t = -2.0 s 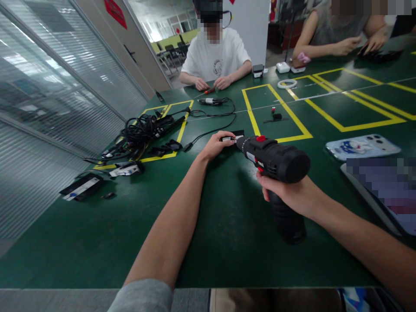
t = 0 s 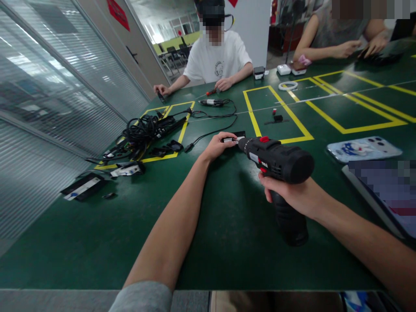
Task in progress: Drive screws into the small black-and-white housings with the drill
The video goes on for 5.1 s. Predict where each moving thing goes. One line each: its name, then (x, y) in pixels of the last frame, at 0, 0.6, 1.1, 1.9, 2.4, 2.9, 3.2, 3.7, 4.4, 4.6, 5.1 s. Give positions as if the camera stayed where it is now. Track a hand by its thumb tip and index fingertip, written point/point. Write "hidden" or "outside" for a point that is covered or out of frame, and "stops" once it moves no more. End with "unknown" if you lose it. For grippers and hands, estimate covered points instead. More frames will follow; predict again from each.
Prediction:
right hand: (260, 184)/(263, 189) (262, 183)/(269, 194) (262, 182)/(266, 191) (261, 182)/(263, 187) stops

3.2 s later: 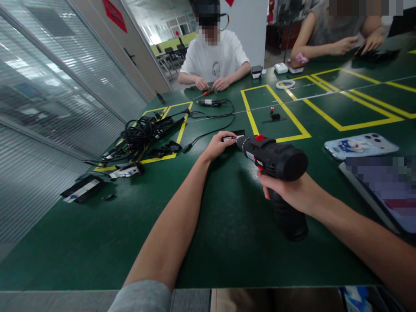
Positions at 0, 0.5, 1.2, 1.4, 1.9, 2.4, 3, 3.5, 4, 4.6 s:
right hand: (257, 181)/(259, 184) (257, 181)/(262, 187) (256, 181)/(263, 186) (256, 181)/(262, 186) (256, 181)/(261, 184) (257, 181)/(264, 188) (257, 181)/(262, 190) (258, 181)/(260, 188) (258, 182)/(265, 192) (258, 181)/(265, 191)

